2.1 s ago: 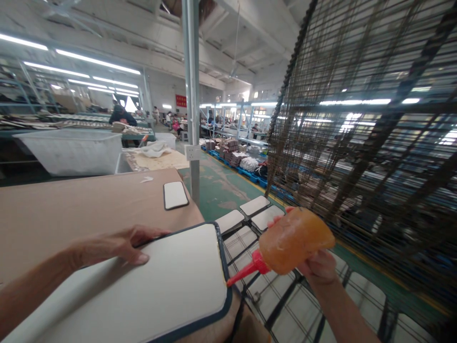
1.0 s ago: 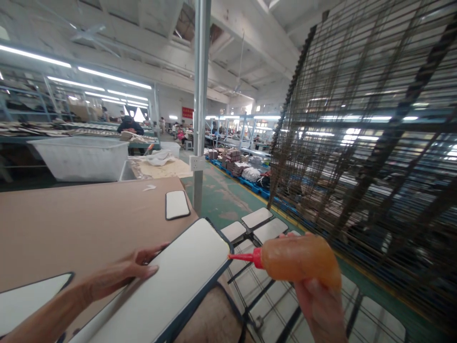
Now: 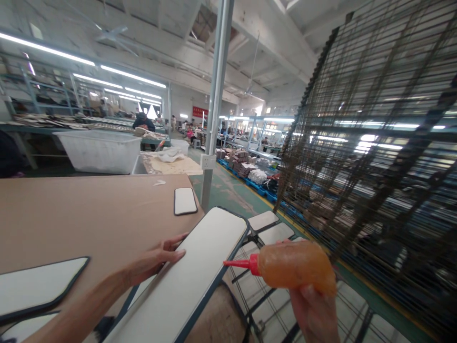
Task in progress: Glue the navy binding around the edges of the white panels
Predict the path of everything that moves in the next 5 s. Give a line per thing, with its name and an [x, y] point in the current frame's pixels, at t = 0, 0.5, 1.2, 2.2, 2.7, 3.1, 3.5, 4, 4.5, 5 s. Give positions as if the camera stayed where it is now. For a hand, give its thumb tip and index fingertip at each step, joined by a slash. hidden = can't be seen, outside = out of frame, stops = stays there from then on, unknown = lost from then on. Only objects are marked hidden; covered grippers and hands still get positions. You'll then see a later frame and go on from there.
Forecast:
amber glue bottle with red nozzle: [293, 266] [286, 271] [279, 284] [286, 247] [275, 245] [273, 244] [271, 244] [254, 285] [260, 261] [241, 264]
long white panel with navy binding: [186, 279] [185, 277] [187, 269] [185, 256] [187, 254] [184, 248] [200, 264] [205, 258] [198, 254] [201, 251]
left hand: [186, 252]/[191, 235] [191, 242]/[193, 228] [198, 226]/[203, 217] [192, 220]/[190, 212] [194, 225]/[194, 215] [189, 221]/[186, 211] [196, 242]/[194, 225] [198, 240]/[197, 220] [193, 236]/[191, 218] [194, 236]/[195, 218]
right hand: [307, 278]/[310, 241] [303, 282]/[302, 242] [297, 302]/[289, 252] [300, 244]/[294, 233] [286, 252]/[293, 230] unknown

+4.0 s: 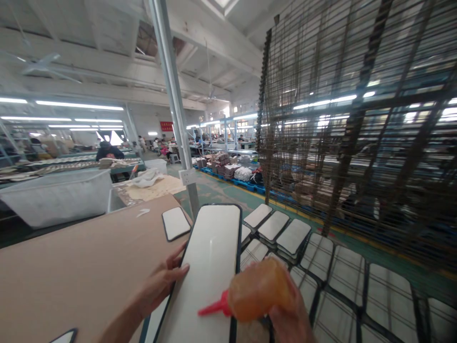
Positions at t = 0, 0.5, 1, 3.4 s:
amber glue bottle with red nozzle: [258, 291] [258, 263] [243, 272] outside
long white panel with navy binding: [207, 279] [199, 277] [200, 271] [290, 261]
left hand: [194, 265]/[190, 242] [188, 263]/[183, 242] [189, 262]/[188, 240] [260, 252]/[260, 243]
right hand: [277, 306]/[273, 259] [271, 271]/[272, 241] [254, 266]/[258, 242] outside

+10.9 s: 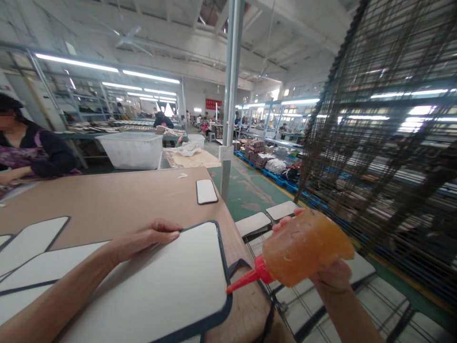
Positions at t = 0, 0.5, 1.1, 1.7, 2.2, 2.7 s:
amber glue bottle with red nozzle: [303, 248] [302, 241] [292, 237] [275, 234] [266, 239] [263, 247]
long white panel with navy binding: [149, 290] [161, 277] [170, 270] [165, 269] [165, 270] [164, 273]
left hand: [182, 237]/[191, 237] [177, 232]/[185, 229] [177, 231]/[183, 228] [172, 230]/[179, 228] [168, 228]/[177, 228] [173, 221]/[178, 222]
right hand: [326, 257]/[299, 213] [317, 254]/[311, 216] [306, 247]/[312, 211] [288, 243]/[295, 212] [277, 249]/[285, 214] [275, 257]/[272, 215]

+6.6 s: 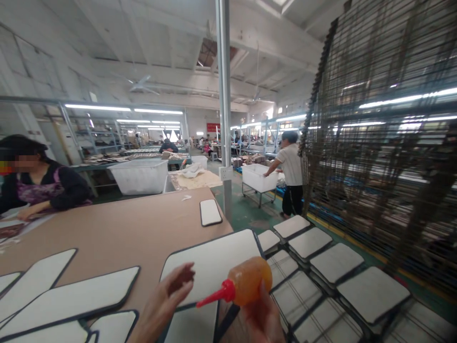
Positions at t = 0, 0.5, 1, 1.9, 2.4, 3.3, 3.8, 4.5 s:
amber glue bottle with red nozzle: [246, 282] [269, 265] [295, 245] [298, 262] [296, 262] [280, 261] [263, 266] [246, 276]
long white panel with navy binding: [211, 266] [193, 276] [170, 300] [156, 310] [156, 305] [182, 288] [177, 288] [174, 282]
left hand: [197, 289]/[197, 269] [208, 244]/[213, 237] [192, 259]/[202, 247] [186, 260]/[198, 250] [180, 257]/[191, 247] [184, 252]/[190, 244] [181, 246]/[188, 240] [180, 232]/[185, 228]

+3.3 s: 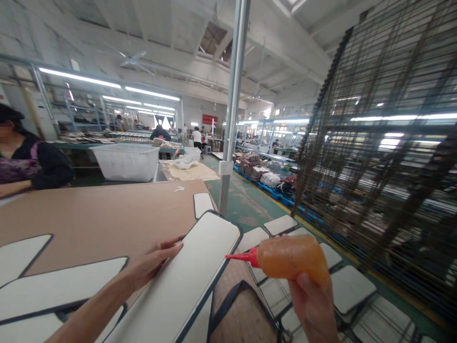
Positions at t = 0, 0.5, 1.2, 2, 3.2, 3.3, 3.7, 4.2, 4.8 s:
amber glue bottle with red nozzle: [289, 258] [273, 262] [257, 272] [249, 284] [329, 247] [323, 241] [320, 246] [315, 250] [284, 234]
long white panel with navy binding: [182, 281] [177, 280] [172, 275] [171, 259] [176, 291] [177, 292] [172, 289] [182, 275] [205, 259]
left hand: [186, 244]/[190, 237] [184, 238]/[188, 232] [181, 224]/[184, 220] [179, 210]/[178, 207] [184, 252]/[189, 239] [186, 254]/[191, 241] [183, 252]/[189, 241] [184, 245]/[189, 236] [197, 236]/[197, 236]
right hand: [301, 266]/[308, 235] [284, 273]/[289, 235] [267, 287]/[272, 243] [261, 289]/[249, 265] [359, 260]/[327, 209] [352, 251]/[320, 203] [345, 255]/[317, 212] [335, 258]/[324, 219] [295, 240]/[303, 216]

